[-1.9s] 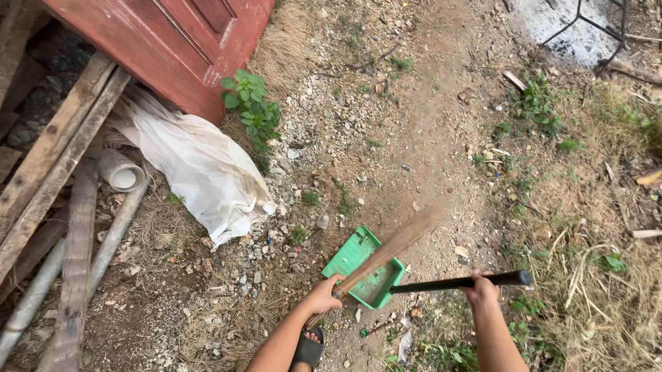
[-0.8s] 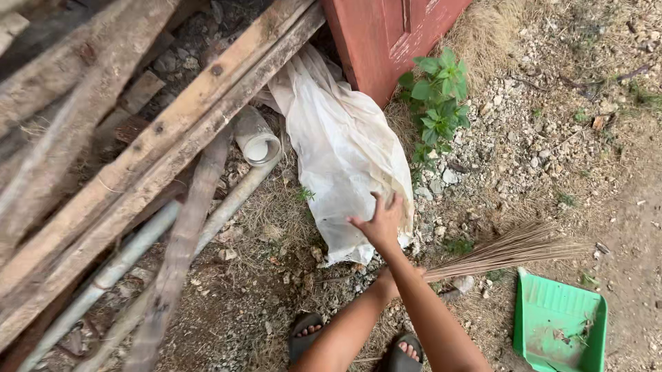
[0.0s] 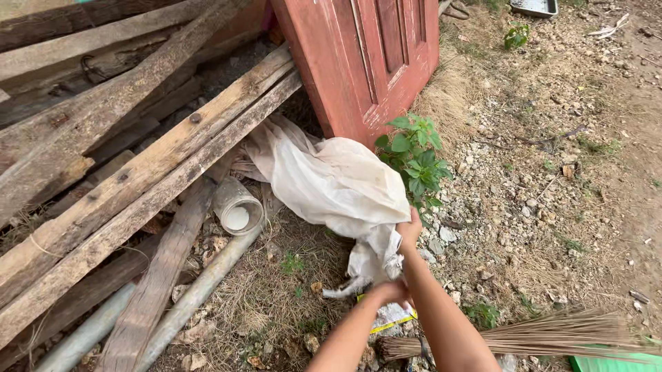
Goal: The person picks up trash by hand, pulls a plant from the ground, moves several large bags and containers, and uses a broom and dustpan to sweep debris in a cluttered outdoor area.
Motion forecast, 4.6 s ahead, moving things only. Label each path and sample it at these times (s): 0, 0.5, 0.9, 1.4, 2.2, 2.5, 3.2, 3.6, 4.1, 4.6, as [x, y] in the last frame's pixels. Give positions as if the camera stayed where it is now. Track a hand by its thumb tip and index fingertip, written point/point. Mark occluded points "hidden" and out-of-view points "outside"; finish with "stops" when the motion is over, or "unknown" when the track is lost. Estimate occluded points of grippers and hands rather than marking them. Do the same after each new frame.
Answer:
white sack: [341, 191] [296, 166] [289, 155] [291, 145] [296, 139] stops
small green sprig: [294, 265] [294, 265] [294, 265] [294, 265] [294, 265] [294, 265] [294, 265] [300, 211] [301, 211] [283, 211]
left hand: [428, 287]/[429, 289] [306, 195]/[302, 189] [276, 179]/[264, 173] [285, 146]/[277, 133] [285, 226]/[285, 207] [267, 270]/[277, 252] [365, 252]/[369, 248] [303, 235]/[301, 215] [303, 224]/[298, 233] [296, 223]/[283, 220]
right hand: [399, 209]/[400, 204] [322, 208]/[329, 194] [333, 272]/[346, 228] [332, 273]/[347, 229] [334, 269]/[349, 230] [343, 260]/[349, 236] [376, 238]/[377, 242] [391, 237]/[391, 240] [418, 240]/[420, 243] [370, 246]/[374, 249]

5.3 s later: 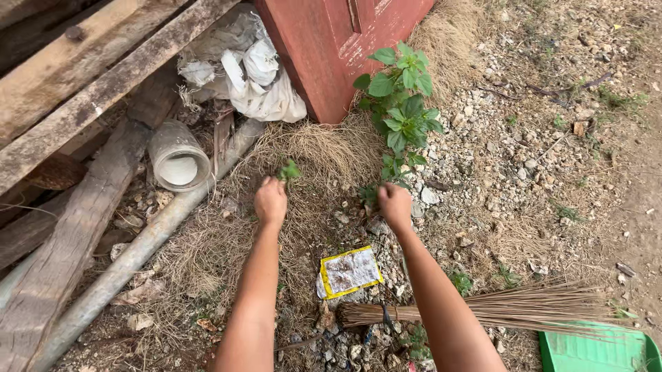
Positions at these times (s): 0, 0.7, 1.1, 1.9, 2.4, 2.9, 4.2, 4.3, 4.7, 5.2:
dark green leafy weed: [411, 123] [411, 123] [411, 123] [411, 123] [411, 123] [411, 123] [411, 123] [411, 123] [437, 120] [420, 196]
small green sprig: [289, 172] [336, 199] [366, 216] hidden hidden hidden hidden hidden hidden hidden
left hand: [276, 181]/[279, 185] [338, 249]/[339, 256] [345, 219]/[339, 212] [281, 233]/[280, 234] [272, 214]/[275, 213] [369, 177]/[366, 170] [339, 160]/[351, 139] [353, 170]/[350, 145] [363, 171]/[354, 141] [362, 174]/[354, 145]
right hand: [378, 189]/[377, 191] [366, 197]/[372, 183] [393, 192]/[393, 186] [344, 180]/[349, 175] [395, 199]/[404, 193] [373, 187]/[358, 186] [371, 177]/[372, 155] [367, 173]/[367, 151] [389, 158]/[398, 140] [394, 157]/[391, 165]

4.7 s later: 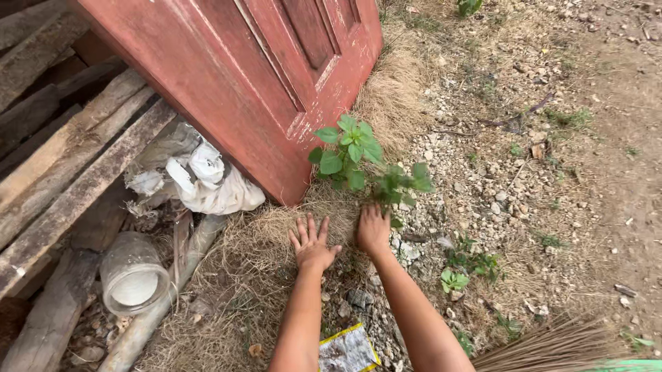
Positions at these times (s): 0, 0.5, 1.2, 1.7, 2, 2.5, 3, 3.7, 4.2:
tall broad-leaved plant: [345, 148] [345, 148] [345, 148] [345, 148] [345, 148] [345, 148] [347, 147] [324, 169] [311, 169]
dark green leafy weed: [401, 184] [405, 258] [441, 271] [493, 267] stops
right hand: [366, 223]/[371, 203] [373, 219]/[372, 226] [398, 222]/[399, 241] [368, 191]/[374, 205] [370, 199]/[370, 213] [372, 206]/[367, 221] [345, 179]/[357, 168] [334, 199]/[334, 202] [326, 202]/[324, 198]

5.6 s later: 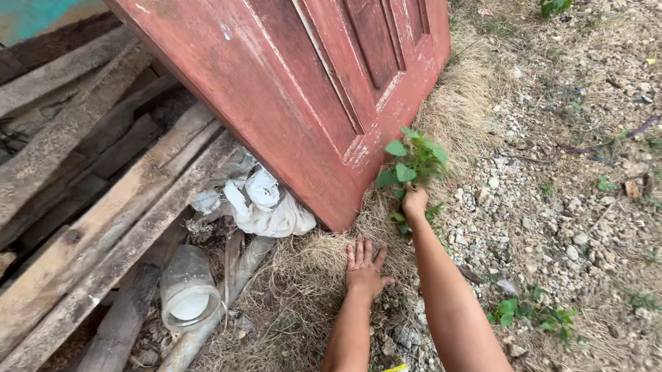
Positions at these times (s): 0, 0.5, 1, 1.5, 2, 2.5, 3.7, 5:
yellow-edged wrapper: [395, 369] [395, 369] [395, 369] outside outside outside hidden outside
tall broad-leaved plant: [414, 162] [380, 252] outside stops
left hand: [392, 278]/[382, 245] [382, 272]/[381, 247] [392, 307]/[385, 278] [385, 308]/[383, 279] outside outside unknown
right hand: [409, 182]/[411, 182] [396, 291]/[396, 286] [499, 310]/[532, 294] outside/[381, 370] outside outside unknown

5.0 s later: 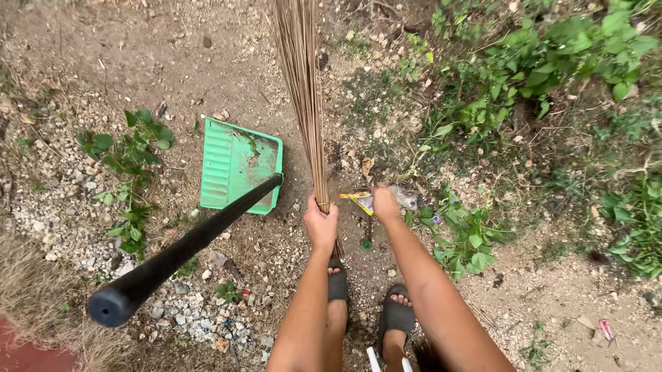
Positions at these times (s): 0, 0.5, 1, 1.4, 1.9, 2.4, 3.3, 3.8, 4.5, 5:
stick broom: [310, 129] [287, 49] hidden hidden hidden hidden outside outside outside outside
yellow-edged wrapper: [358, 200] [405, 99] outside outside hidden hidden outside outside outside outside
clear plastic scrap: [403, 197] [459, 102] hidden hidden hidden hidden hidden hidden hidden hidden
left hand: [332, 205]/[320, 196] [325, 165]/[309, 165] [282, 24]/[264, 59] outside outside outside outside outside outside outside
right hand: [375, 195]/[369, 189] [434, 110]/[434, 84] outside outside outside outside outside outside outside outside

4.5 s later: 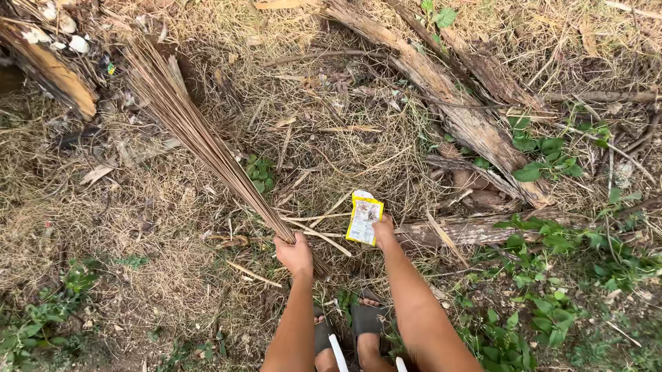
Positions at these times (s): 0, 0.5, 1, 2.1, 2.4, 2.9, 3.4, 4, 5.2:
stick broom: [228, 170] [223, 198] [151, 118] [9, 29] outside outside outside outside [41, 199]
yellow-edged wrapper: [364, 219] [368, 211] [345, 115] outside outside outside outside outside [191, 160]
left hand: [297, 235]/[293, 238] [294, 259]/[287, 264] [270, 177]/[257, 182] [81, 82]/[89, 111] outside/[173, 4] outside outside outside [141, 181]/[141, 194]
right hand: [371, 222]/[377, 212] [383, 215]/[382, 200] [375, 110]/[400, 95] outside outside outside outside outside [189, 150]/[186, 140]

